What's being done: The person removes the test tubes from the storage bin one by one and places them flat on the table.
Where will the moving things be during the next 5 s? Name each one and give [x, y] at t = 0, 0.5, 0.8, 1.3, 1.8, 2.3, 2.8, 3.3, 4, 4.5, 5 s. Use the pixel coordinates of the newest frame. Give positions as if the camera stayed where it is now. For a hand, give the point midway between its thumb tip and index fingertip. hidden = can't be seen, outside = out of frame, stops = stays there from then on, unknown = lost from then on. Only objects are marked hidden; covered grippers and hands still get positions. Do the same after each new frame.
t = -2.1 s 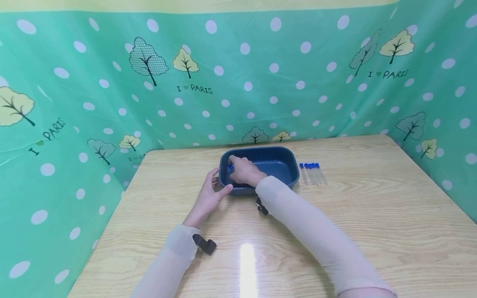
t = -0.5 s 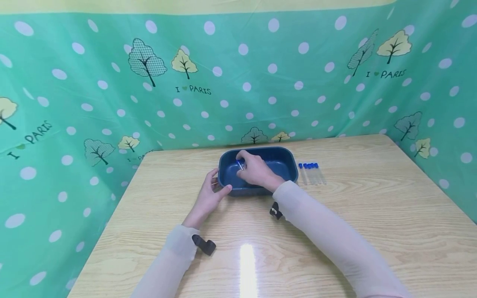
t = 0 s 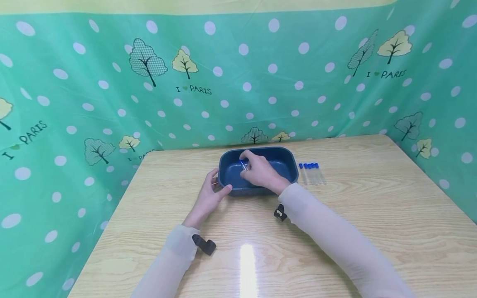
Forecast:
clear test tube with blue cap: [245, 168] [250, 168] [252, 170] [258, 169] [262, 167] [265, 167] [269, 167] [273, 167] [278, 167] [280, 164] [285, 163]
right hand: [238, 166] [243, 166] [245, 167] [251, 166] [256, 164] [260, 164] [265, 164] [269, 164] [273, 163] [276, 162] [282, 159]

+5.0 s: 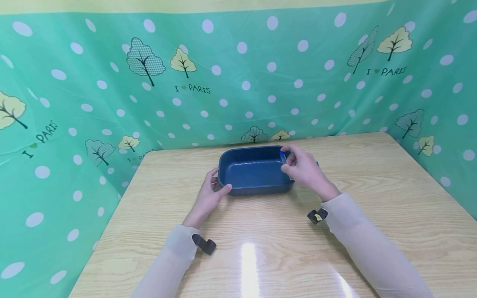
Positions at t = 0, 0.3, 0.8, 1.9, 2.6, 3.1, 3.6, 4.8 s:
clear test tube with blue cap: [285, 161] [287, 160] [290, 159] [298, 157] [304, 157] [307, 157] [311, 158] [318, 163]
right hand: [281, 158] [283, 157] [286, 156] [294, 153] [300, 154] [303, 154] [307, 155] [315, 159]

